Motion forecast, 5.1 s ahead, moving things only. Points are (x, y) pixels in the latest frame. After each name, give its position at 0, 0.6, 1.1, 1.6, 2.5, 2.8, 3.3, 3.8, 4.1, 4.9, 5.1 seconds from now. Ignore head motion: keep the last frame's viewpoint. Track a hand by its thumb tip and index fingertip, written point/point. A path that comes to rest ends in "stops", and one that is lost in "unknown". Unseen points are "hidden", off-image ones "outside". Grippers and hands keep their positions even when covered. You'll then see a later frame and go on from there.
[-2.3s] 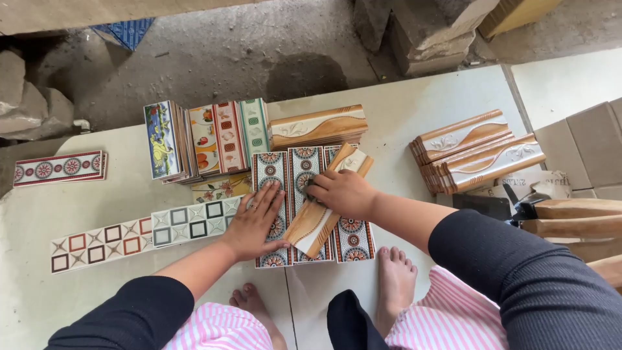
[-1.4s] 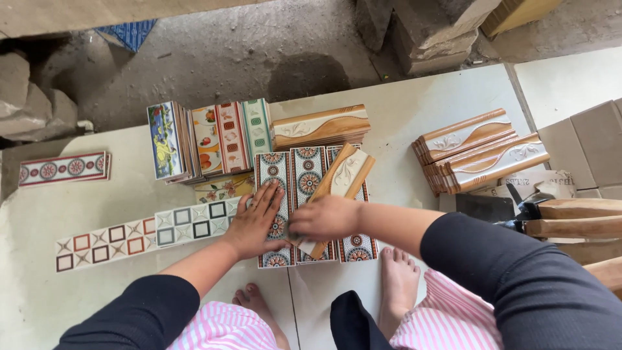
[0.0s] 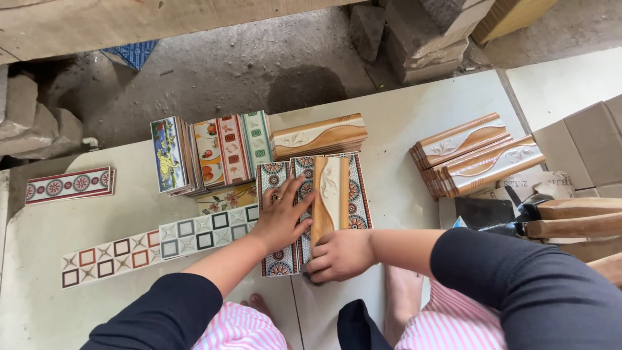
brown and white wave-pattern border tile: (330, 210) (326, 201) (331, 202) (325, 203) (323, 205) (329, 202) (319, 206) (326, 204) (323, 205) (316, 208) (323, 205)
dark grey wiping cloth: (314, 279) (373, 237) (298, 216) (355, 204) (343, 190) (292, 216) (344, 193) (313, 207) (354, 201) (346, 199) (313, 210)
left hand: (312, 218)/(316, 192) (311, 225)/(318, 213) (304, 229)/(302, 190) (309, 233)/(301, 191) (308, 235)/(300, 192) stops
right hand: (325, 281)/(313, 279) (382, 242)/(378, 244) (310, 227)/(303, 220) (363, 218)/(355, 211) (348, 202)/(342, 197) (294, 221)/(288, 215) (349, 206)/(342, 197) (320, 219)/(310, 212) (355, 209)/(349, 201) (358, 212)/(340, 210) (324, 219)/(305, 218)

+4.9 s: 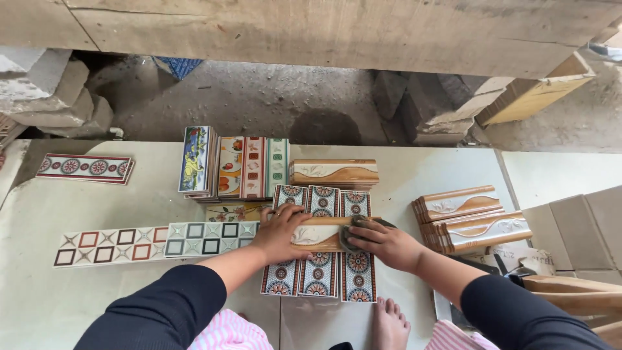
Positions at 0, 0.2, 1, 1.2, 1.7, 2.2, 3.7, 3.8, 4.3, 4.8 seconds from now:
brown and white wave-pattern border tile: (327, 234) (333, 233) (331, 236) (328, 234) (328, 235) (330, 232) (335, 202) (342, 174) (336, 170) (338, 166)
dark grey wiping cloth: (357, 231) (325, 236) (321, 235) (292, 228) (315, 229) (291, 226) (399, 218) (399, 193) (374, 184) (406, 176)
left hand: (312, 258)/(310, 217) (311, 259)/(310, 218) (291, 252)/(286, 205) (282, 250)/(279, 202) (291, 253)/(280, 203) (280, 253)/(279, 219) (302, 223)/(304, 186) (304, 192)/(307, 159) (305, 180)/(307, 157) (314, 180)/(311, 152)
right hand: (366, 246)/(349, 240) (333, 246)/(316, 242) (327, 248)/(313, 237) (292, 245)/(277, 233) (319, 246)/(311, 238) (295, 244)/(280, 237) (389, 201)/(388, 205) (392, 174)/(393, 180) (376, 172)/(382, 176) (411, 163)/(417, 159)

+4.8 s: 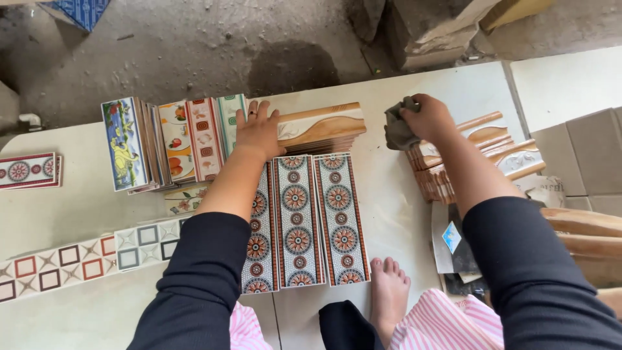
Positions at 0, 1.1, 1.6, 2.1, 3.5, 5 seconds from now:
brown and white wave-pattern border tile: (498, 168) (499, 171) (501, 172) (498, 170) (313, 237) (300, 233)
dark grey wiping cloth: (399, 126) hidden hidden hidden (292, 288) (299, 178)
left hand: (285, 150)/(276, 113) (396, 214)/(387, 205) (395, 213)/(388, 206) (394, 211)/(388, 206) (300, 204)/(298, 196) (289, 284)/(281, 225)
right hand: (404, 110)/(411, 101) (464, 202)/(461, 174) (465, 216)/(446, 167) (471, 208)/(466, 168) (305, 308)/(286, 307) (302, 184)/(296, 165)

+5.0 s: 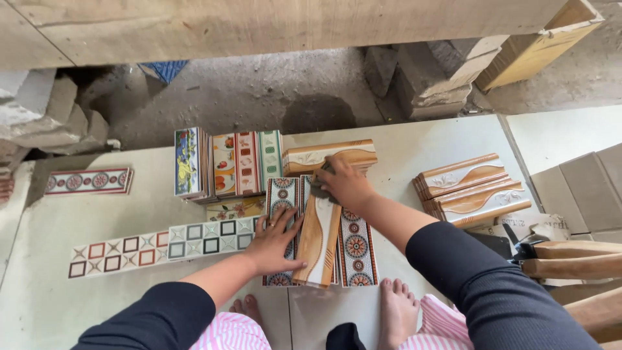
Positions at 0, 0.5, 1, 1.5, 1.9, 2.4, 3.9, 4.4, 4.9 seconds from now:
dark grey wiping cloth: (321, 183) (315, 216) (299, 235) (310, 192) (317, 185) (314, 261) (311, 290) (321, 270) (333, 267)
left hand: (308, 266)/(305, 218) (304, 266)/(306, 212) (299, 281)/(327, 290) (301, 286)/(329, 294) (303, 287)/(329, 295) (302, 208)/(303, 183) (305, 223)/(309, 205) (305, 219)/(345, 232) (294, 232)/(328, 218)
right hand: (323, 188)/(319, 172) (315, 224)/(302, 211) (308, 253)/(295, 248) (319, 207)/(298, 189) (321, 198)/(308, 179) (326, 273)/(310, 271) (319, 297)/(305, 300) (330, 290)/(314, 284) (339, 279)/(327, 275)

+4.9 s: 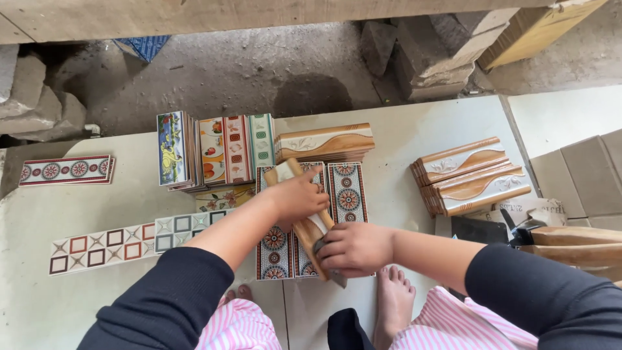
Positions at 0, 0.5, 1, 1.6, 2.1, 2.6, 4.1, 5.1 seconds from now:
brown and white wave-pattern border tile: (304, 218) (312, 214) (308, 215) (318, 210) (315, 210) stops
dark grey wiping cloth: (328, 261) (357, 197) (327, 206) (292, 249) (280, 228) (291, 221) (278, 232) (378, 205)
left hand: (287, 222)/(323, 207) (315, 237)/(311, 197) (284, 252)/(283, 191) (281, 246)/(274, 204) (276, 249)/(271, 205) (275, 249)/(270, 204) (266, 246)/(262, 190) (280, 245)/(273, 204)
right hand: (334, 273)/(322, 268) (365, 184)/(362, 177) (337, 208)/(331, 195) (305, 251)/(293, 247) (276, 219)/(282, 202) (283, 220)/(281, 199) (268, 231)/(275, 195) (364, 193)/(378, 183)

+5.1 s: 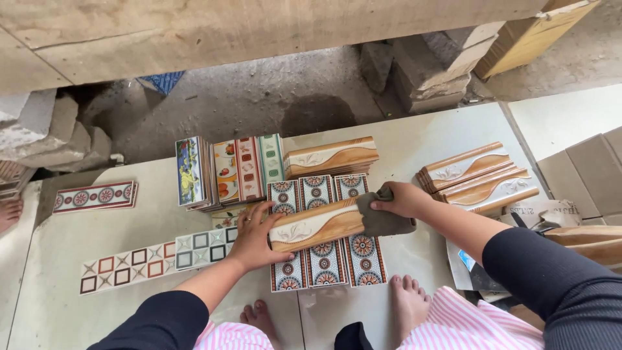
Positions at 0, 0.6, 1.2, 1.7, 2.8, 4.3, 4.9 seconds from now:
brown and white wave-pattern border tile: (319, 225) (328, 195) (328, 139) (326, 151) (320, 153) stops
dark grey wiping cloth: (384, 215) (391, 206) (371, 147) (378, 171) (369, 178) (282, 229) (296, 226)
left hand: (291, 258)/(282, 218) (299, 219)/(291, 183) (298, 158)/(290, 137) (301, 165)/(281, 146) (298, 155)/(280, 159) (289, 255)/(282, 213) (288, 258)/(282, 215)
right hand: (369, 204)/(383, 194) (375, 184)/(387, 188) (371, 132)/(379, 135) (377, 159)/(384, 138) (357, 173)/(361, 147) (293, 245)/(277, 236) (301, 245)/(288, 241)

